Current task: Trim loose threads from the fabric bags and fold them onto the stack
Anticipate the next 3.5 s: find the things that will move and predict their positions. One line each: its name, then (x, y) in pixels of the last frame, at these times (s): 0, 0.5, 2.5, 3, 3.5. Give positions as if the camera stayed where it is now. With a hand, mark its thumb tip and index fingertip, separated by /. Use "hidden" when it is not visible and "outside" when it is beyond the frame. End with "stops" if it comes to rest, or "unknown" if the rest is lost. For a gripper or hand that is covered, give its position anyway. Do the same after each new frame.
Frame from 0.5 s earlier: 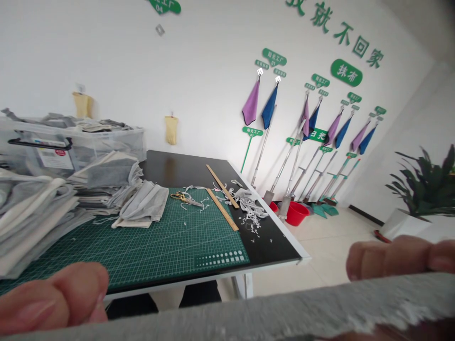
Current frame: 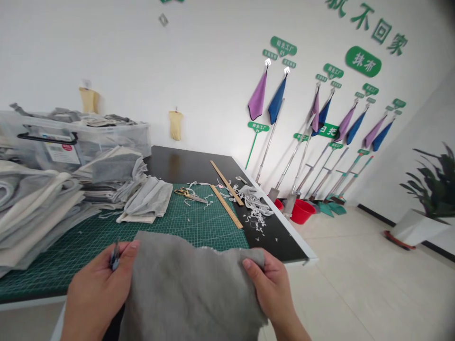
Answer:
grey fabric piece: (193, 289) (180, 312) (151, 315) (143, 307) (195, 300)
blue thread snips: (114, 258) (132, 305) hidden hidden (130, 280)
left hand: (133, 244)/(131, 253) (159, 280)/(159, 266) unknown
right hand: (244, 256)/(244, 268) (199, 288)/(195, 299) (203, 329)/(204, 334) (214, 303)/(211, 309) (230, 292)/(228, 296)

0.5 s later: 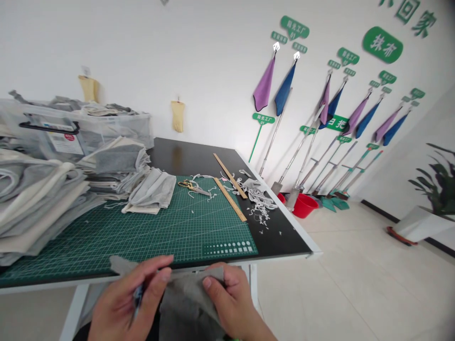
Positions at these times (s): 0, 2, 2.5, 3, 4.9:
grey fabric piece: (186, 303) (157, 303) (149, 294) (201, 291) (197, 313)
blue thread snips: (138, 296) hidden hidden (136, 270) hidden
right hand: (205, 280)/(201, 291) (208, 317)/(209, 321) (218, 292)/(215, 297) (236, 284)/(233, 288) (238, 331)/(254, 336)

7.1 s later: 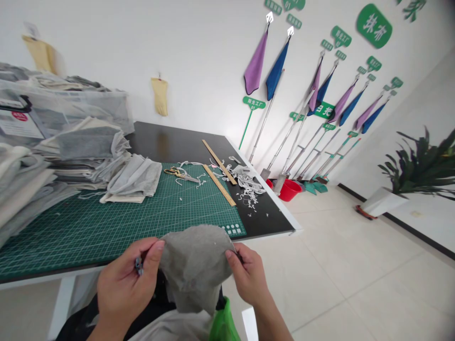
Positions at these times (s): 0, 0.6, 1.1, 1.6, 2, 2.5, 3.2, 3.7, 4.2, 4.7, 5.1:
grey fabric piece: (197, 266) (201, 267) (204, 266) (195, 263) (190, 265) (188, 267) (227, 255) (209, 228) (188, 234) (192, 232) (188, 225)
blue thread snips: (139, 264) (142, 262) (147, 254) (142, 231) (98, 223) (94, 220) (90, 225) stops
left hand: (159, 244)/(159, 243) (162, 243)/(162, 244) (166, 240)/(166, 242) (147, 228)/(141, 226) (100, 224)/(90, 232) (100, 224)/(85, 212) (177, 271)/(182, 250) (132, 243)/(134, 235) (148, 209)/(146, 214) (164, 204)/(162, 211) (156, 211)/(141, 208)
right hand: (229, 251)/(226, 261) (231, 249)/(228, 259) (233, 246)/(231, 259) (231, 244)/(231, 259) (229, 246)/(226, 259) (228, 246)/(225, 256) (243, 202)/(234, 209) (250, 173)/(246, 181) (247, 168)/(243, 178) (209, 166)/(212, 164) (217, 189)/(218, 188)

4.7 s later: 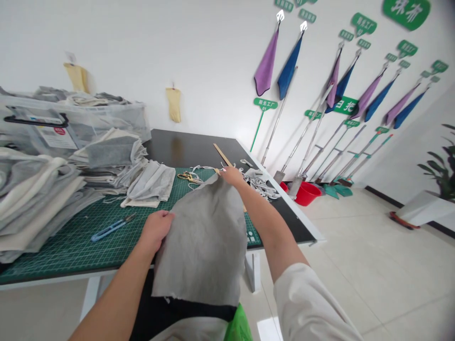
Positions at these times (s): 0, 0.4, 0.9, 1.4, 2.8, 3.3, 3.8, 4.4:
grey fabric piece: (204, 239) (200, 231) (205, 233) (210, 235) (204, 250) (206, 264) (199, 260) (198, 239)
left hand: (177, 209)/(175, 216) (170, 216)/(156, 212) (167, 235)/(157, 231) (162, 263)/(154, 256) unknown
right hand: (221, 171)/(223, 169) (229, 194)/(230, 193) (248, 252)/(247, 258) unknown

